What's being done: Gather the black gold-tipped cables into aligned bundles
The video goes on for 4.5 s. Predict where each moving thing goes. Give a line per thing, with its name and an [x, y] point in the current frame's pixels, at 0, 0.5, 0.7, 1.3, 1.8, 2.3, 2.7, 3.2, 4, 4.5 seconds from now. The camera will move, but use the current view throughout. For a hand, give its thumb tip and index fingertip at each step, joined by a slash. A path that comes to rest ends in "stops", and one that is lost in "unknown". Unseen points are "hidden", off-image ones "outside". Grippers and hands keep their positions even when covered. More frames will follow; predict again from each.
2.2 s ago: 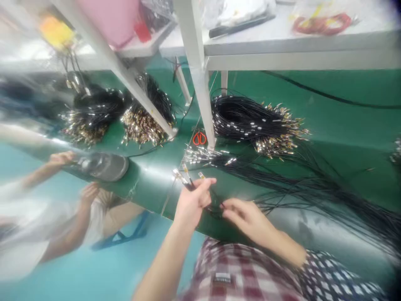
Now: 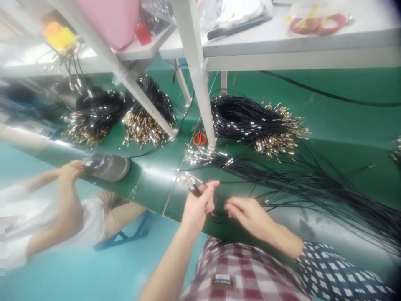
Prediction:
bundle of black gold-tipped cables: [196, 191] [185, 195] [183, 194] [182, 192] [199, 194] [181, 186] [196, 184] [211, 191] [196, 191] [197, 191]
black gold-tipped cable: hidden [226, 181] [220, 182] [226, 199] [216, 197] hidden hidden hidden hidden hidden
black gold-tipped cable: hidden hidden hidden hidden hidden [237, 166] [246, 181] [228, 183] [220, 192] [221, 213]
left hand: [215, 185]/[218, 184] [193, 184]/[198, 202] [191, 183]/[196, 198] [202, 181]/[205, 183] [214, 185]/[218, 185] [191, 176]/[188, 195] [209, 177]/[214, 181] [231, 187]/[230, 196] [219, 184]/[219, 186] [210, 182]/[218, 192]
right hand: [224, 205]/[227, 217] [225, 184]/[225, 181] [220, 181]/[219, 185] [229, 200]/[227, 203] [215, 198]/[218, 211] [237, 167]/[236, 168] [246, 183]/[248, 186] [237, 182]/[229, 189] [222, 200]/[224, 210] [225, 213]/[231, 226]

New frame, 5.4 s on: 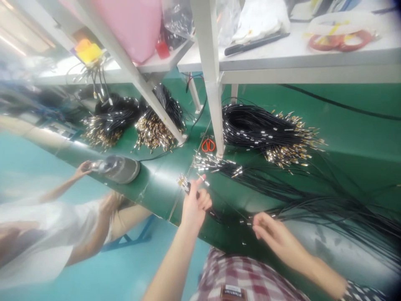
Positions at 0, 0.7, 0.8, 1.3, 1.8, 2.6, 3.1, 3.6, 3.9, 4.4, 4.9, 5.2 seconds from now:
bundle of black gold-tipped cables: [191, 191] [205, 196] [210, 197] [205, 193] [197, 193] [214, 208] [204, 205] [210, 207] [207, 205] [189, 211] [193, 207] [205, 193]
black gold-tipped cable: [249, 220] [248, 227] [233, 211] [225, 215] hidden hidden hidden hidden hidden hidden hidden hidden
black gold-tipped cable: hidden hidden hidden hidden [254, 166] [241, 217] [232, 222] [234, 229] [234, 229] hidden hidden hidden
black gold-tipped cable: hidden hidden hidden hidden hidden hidden hidden hidden hidden [244, 202] [238, 193] [238, 207]
left hand: [194, 177]/[207, 178] [222, 189]/[228, 194] [228, 192]/[233, 196] [223, 186]/[228, 188] [204, 182]/[210, 196] [237, 208]/[234, 210] [228, 201]/[229, 203] [232, 206]/[231, 207] [222, 199]/[228, 201] [198, 198]/[197, 223] [206, 197]/[206, 213] [225, 186]/[227, 185]
right hand: [255, 226]/[257, 233] [250, 233]/[253, 234] [236, 217]/[237, 216] [230, 213]/[233, 227] [255, 167]/[252, 168] [245, 222]/[244, 235] [236, 225]/[240, 236] [235, 229]/[243, 247] [236, 229]/[243, 247] [240, 203]/[246, 216] [237, 192]/[239, 197] [240, 209]/[241, 216]

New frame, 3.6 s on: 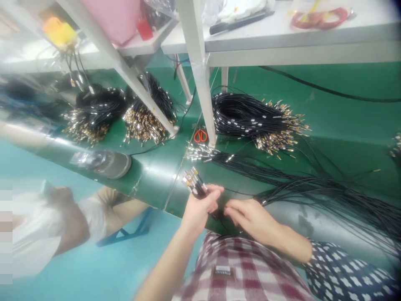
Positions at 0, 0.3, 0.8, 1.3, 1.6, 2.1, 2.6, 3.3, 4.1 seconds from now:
bundle of black gold-tipped cables: [200, 191] [198, 189] [181, 197] [185, 193] [194, 177] [200, 183] [198, 181] [181, 180] [203, 178]
black gold-tipped cable: hidden hidden [235, 187] [229, 179] [227, 188] [225, 186] [228, 204] hidden hidden
black gold-tipped cable: hidden hidden hidden hidden hidden hidden hidden [233, 156] [240, 192]
left hand: [221, 188]/[220, 190] [211, 182]/[219, 185] [189, 185]/[189, 207] [197, 183]/[197, 198] [213, 168]/[216, 170] [226, 178]/[222, 180] [215, 174]/[220, 185] [187, 168]/[190, 188] [225, 172]/[224, 173]
right hand: [225, 209]/[232, 224] [226, 210]/[232, 225] [231, 189]/[237, 200] [228, 178]/[230, 183] [228, 189]/[230, 197] [221, 195]/[229, 202] [229, 204]/[233, 217] [233, 153]/[232, 157] [244, 196]/[243, 202]

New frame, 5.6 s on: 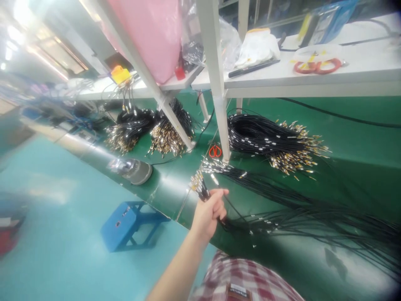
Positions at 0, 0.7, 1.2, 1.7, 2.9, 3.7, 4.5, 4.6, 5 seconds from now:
bundle of black gold-tipped cables: [205, 195] [211, 195] [199, 188] [211, 182] [211, 197] [217, 200] [218, 196] stops
black gold-tipped cable: [235, 209] [225, 208] hidden hidden hidden hidden hidden hidden hidden
black gold-tipped cable: hidden hidden [243, 179] [267, 204] [258, 219] [246, 201] [253, 208] [252, 208] [246, 206]
left hand: [223, 189]/[227, 191] [230, 190]/[230, 195] [208, 181]/[207, 200] [225, 176]/[229, 179] [236, 197]/[233, 186] [242, 200]/[243, 192] [244, 196]/[248, 193] [243, 196]/[248, 195] [243, 193]/[244, 197]

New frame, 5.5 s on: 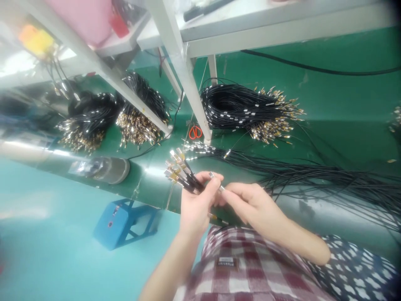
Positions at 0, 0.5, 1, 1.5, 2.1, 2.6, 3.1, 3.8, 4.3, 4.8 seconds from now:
bundle of black gold-tipped cables: [192, 184] [192, 184] [190, 180] [196, 184] [187, 182] [185, 181] [193, 183] [196, 182] [201, 182] hidden
black gold-tipped cable: [221, 188] [223, 188] [222, 181] [224, 188] [233, 193] [237, 195] hidden hidden hidden hidden
left hand: [220, 175]/[219, 178] [222, 177]/[217, 179] [208, 168]/[217, 166] [227, 182]/[224, 182] [215, 175]/[214, 172] [204, 168]/[211, 176] [211, 174]/[218, 187] [220, 176]/[223, 175] [221, 179]/[230, 186] unknown
right hand: [221, 191]/[226, 211] [223, 191]/[226, 209] [221, 184]/[230, 204] [223, 192]/[234, 210] [236, 200]/[245, 217] [248, 201]/[245, 201] [228, 200]/[231, 216] [239, 206]/[239, 211] [225, 196]/[227, 208] [282, 190]/[283, 190]

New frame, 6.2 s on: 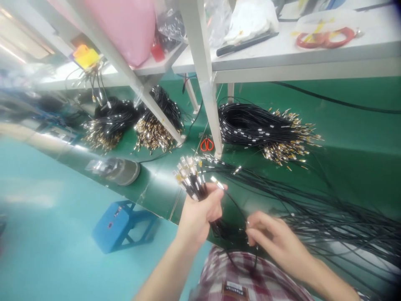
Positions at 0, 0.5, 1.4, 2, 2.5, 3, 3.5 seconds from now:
bundle of black gold-tipped cables: [199, 191] [203, 195] [206, 195] [178, 196] [179, 196] [185, 183] [202, 192]
black gold-tipped cable: [243, 215] [242, 216] [238, 215] [253, 210] hidden hidden hidden
black gold-tipped cable: hidden hidden hidden hidden [245, 168] [255, 206] [228, 214]
left hand: [221, 188]/[217, 191] [229, 193]/[223, 196] [228, 192]/[230, 189] [192, 186]/[192, 197] [194, 186]/[195, 195] [194, 169]/[202, 166] [223, 184]/[227, 186]
right hand: [248, 230]/[251, 238] [245, 230]/[249, 237] [240, 222]/[243, 227] [259, 213]/[256, 214] [245, 168]/[245, 170] [259, 218]/[259, 220] [229, 224]/[227, 239]

